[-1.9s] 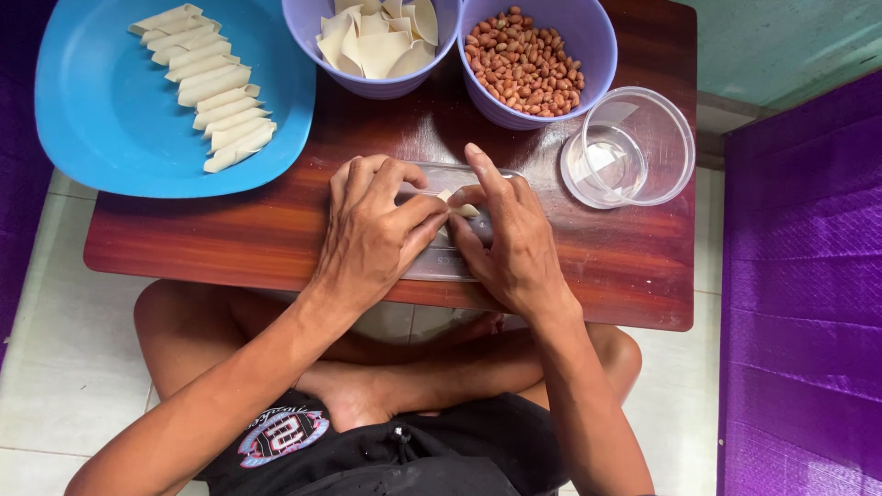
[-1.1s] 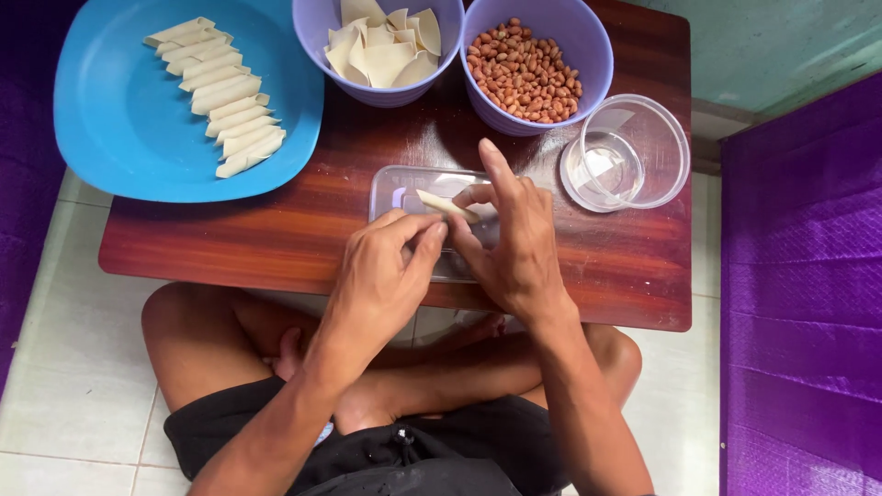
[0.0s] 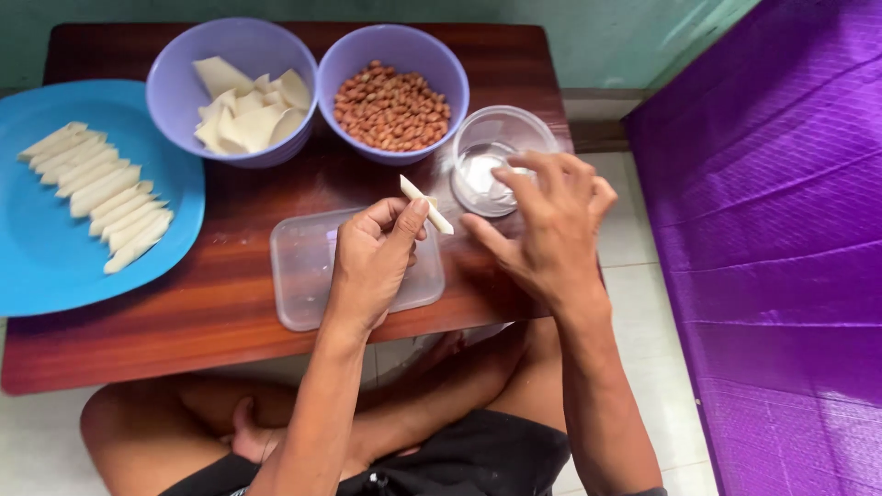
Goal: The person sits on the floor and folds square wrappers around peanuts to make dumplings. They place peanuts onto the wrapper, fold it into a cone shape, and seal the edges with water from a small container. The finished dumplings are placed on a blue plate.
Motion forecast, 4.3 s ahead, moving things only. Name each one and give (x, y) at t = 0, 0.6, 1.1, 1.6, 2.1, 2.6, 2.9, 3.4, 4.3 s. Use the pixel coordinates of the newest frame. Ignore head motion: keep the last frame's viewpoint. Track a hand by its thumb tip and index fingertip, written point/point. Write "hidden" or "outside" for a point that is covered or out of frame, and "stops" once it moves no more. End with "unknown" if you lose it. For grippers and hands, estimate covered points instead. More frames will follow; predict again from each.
rolled wrapper dumpling: (426, 204) (439, 197) (429, 212) (430, 256) (431, 259) (426, 259) (427, 258) (407, 258) (92, 230)
left hand: (421, 198)/(426, 229) (441, 187)/(444, 211) (426, 209)/(424, 242) (428, 249)/(428, 284) (430, 255)/(427, 287) (427, 252)/(424, 284) (426, 251)/(426, 278) (401, 257)/(400, 271) outside/(12, 232)
right hand: (467, 218)/(492, 177) (467, 218)/(493, 189) (493, 231)/(513, 194) (470, 284)/(449, 261) (470, 289)/(438, 261) (474, 293)/(435, 265) (488, 293)/(463, 262) (440, 298)/(436, 240) (13, 253)/outside

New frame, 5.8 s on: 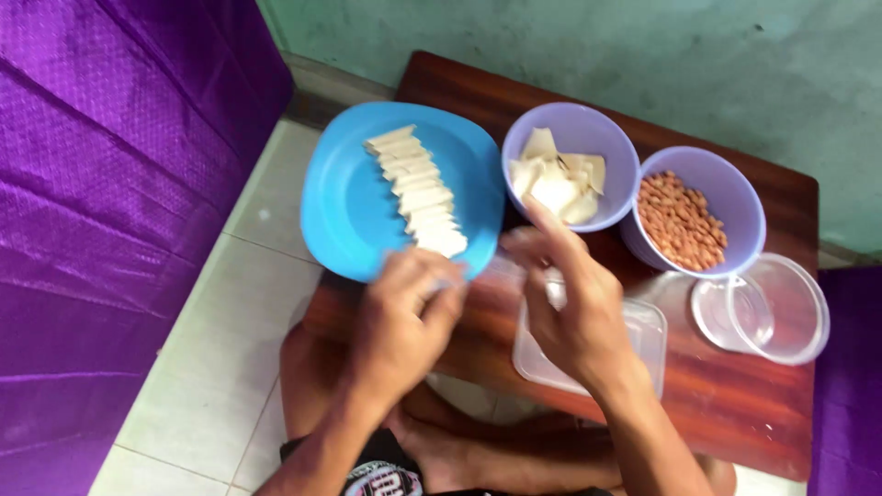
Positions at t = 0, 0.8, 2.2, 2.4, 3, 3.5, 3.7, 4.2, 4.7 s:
left hand: (459, 281)/(465, 284) (610, 357)/(615, 304) (560, 328)/(573, 286) (565, 328)/(579, 290) (580, 339)/(580, 295) (587, 314)/(589, 271) (579, 307)/(580, 278) (555, 296)/(530, 345) (571, 305)/(537, 349)
right hand: (533, 267)/(526, 201) (658, 370)/(672, 329) (622, 384)/(648, 336) (604, 416)/(638, 369) (612, 359)/(645, 316) (678, 335)/(658, 353) (695, 349)/(690, 402) (663, 347)/(678, 363) (691, 358)/(700, 424)

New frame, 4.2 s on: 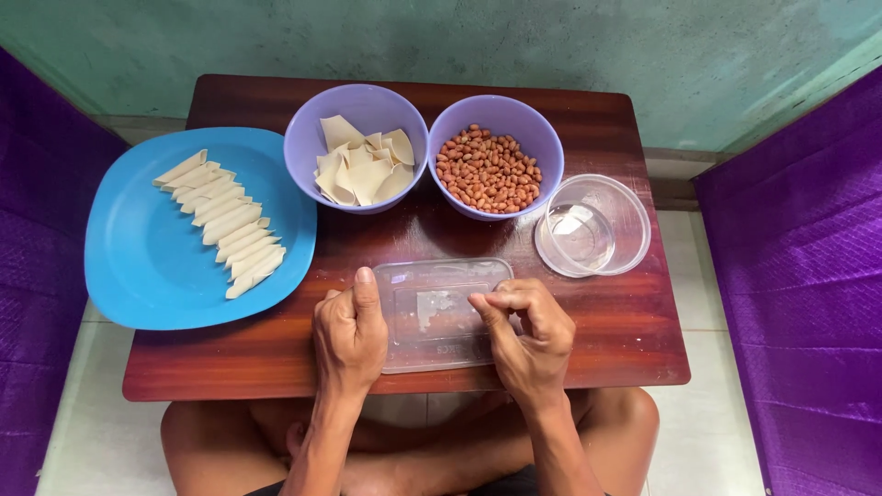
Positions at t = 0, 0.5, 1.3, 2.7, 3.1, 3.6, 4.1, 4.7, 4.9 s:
square dough wrapper: (368, 180) (368, 180) (368, 180) (440, 254) (437, 299) (448, 313) (452, 315) (453, 322) (385, 333)
left hand: (366, 276)/(366, 334) (381, 280)/(371, 335) (366, 215)/(366, 215) (414, 256)/(411, 247) (447, 283)/(441, 280) (463, 300)/(433, 324) (447, 288)/(428, 328) (437, 290)/(424, 328) (331, 310)/(351, 351)
right hand: (474, 293)/(491, 304) (506, 295)/(531, 357) (408, 234)/(420, 251) (445, 261)/(481, 208) (459, 302)/(484, 251) (477, 299)/(513, 254) (489, 295)/(507, 255) (475, 294)/(492, 255) (455, 290)/(477, 236)

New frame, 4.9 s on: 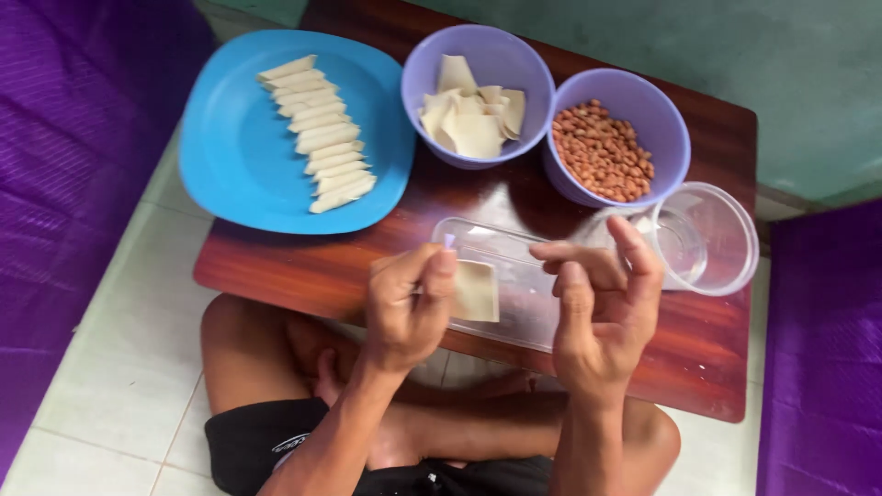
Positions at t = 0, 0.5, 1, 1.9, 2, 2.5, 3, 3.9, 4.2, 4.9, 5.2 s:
square dough wrapper: (470, 291) (302, 287) (286, 267) (272, 247) (274, 245) (270, 243) (273, 247) (573, 283) (561, 269) (589, 284) (569, 288)
left hand: (440, 253)/(442, 299) (258, 256)/(274, 305) (255, 232)/(266, 286) (239, 210)/(247, 269) (240, 208)/(251, 265) (236, 205)/(247, 264) (235, 207)/(245, 272) (587, 250)/(548, 273) (561, 234)/(533, 261) (588, 258)/(574, 268) (570, 254)/(543, 289)
right hand: (572, 267)/(618, 218) (369, 262)/(370, 187) (356, 246)/(357, 172) (343, 232)/(346, 153) (343, 227)/(345, 146) (335, 222)/(335, 136) (335, 224)/(342, 136) (610, 257)/(645, 225) (612, 273)/(637, 235) (606, 284)/(648, 254) (598, 258)/(645, 230)

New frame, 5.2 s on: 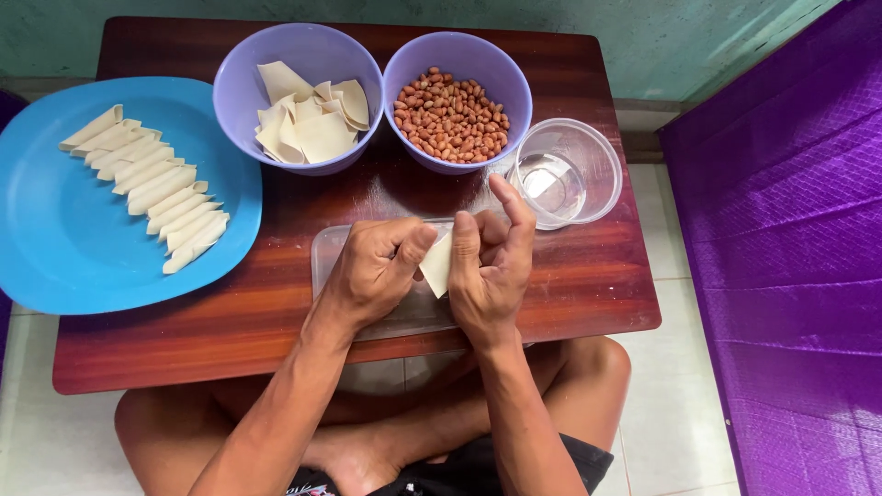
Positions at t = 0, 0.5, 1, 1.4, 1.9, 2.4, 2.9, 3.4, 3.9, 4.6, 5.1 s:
square dough wrapper: (440, 260) (433, 249) (436, 268) (438, 266) (419, 239) (427, 238) (426, 261) (408, 243) (416, 257) (419, 232) (389, 272)
left hand: (433, 227)/(426, 268) (419, 221)/(409, 262) (442, 252)/(425, 264) (426, 237)/(418, 269) (413, 213)/(412, 193) (409, 216)/(425, 188) (435, 235)/(414, 260) (380, 203)/(382, 252) (414, 218)/(397, 266) (371, 204)/(403, 233) (384, 254)/(391, 243)
right hand: (468, 220)/(499, 180) (466, 229)/(507, 186) (458, 236)/(508, 193) (470, 235)/(514, 197) (440, 244)/(478, 197) (453, 240)/(510, 191) (458, 235)/(507, 190) (429, 258)/(478, 204) (447, 248)/(493, 201) (440, 244)/(499, 192) (432, 270)/(471, 212)

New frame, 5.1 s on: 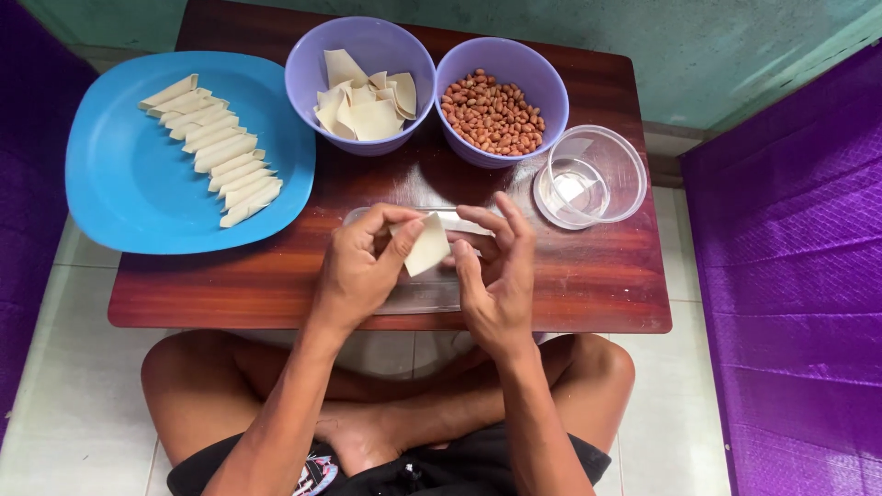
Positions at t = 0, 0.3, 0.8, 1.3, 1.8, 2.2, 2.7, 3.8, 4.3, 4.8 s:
square dough wrapper: (425, 244) (441, 229) (467, 231) (470, 244) (466, 241) (460, 243) (460, 236) (462, 234) (460, 236) (452, 239)
left hand: (422, 225)/(429, 217) (444, 206)/(450, 212) (468, 226)/(479, 186) (469, 235)/(465, 178) (464, 219)/(467, 221) (470, 234)/(463, 230) (464, 216)/(462, 227) (464, 216)/(470, 226) (460, 212)/(469, 224) (460, 226)/(463, 224)
right hand: (463, 245)/(505, 195) (488, 225)/(493, 192) (510, 216)/(529, 268) (493, 231)/(509, 208) (478, 239)/(503, 203) (475, 241)/(493, 206) (476, 232)/(495, 196) (482, 226)/(498, 192) (472, 233)/(484, 198) (471, 232)/(467, 211)

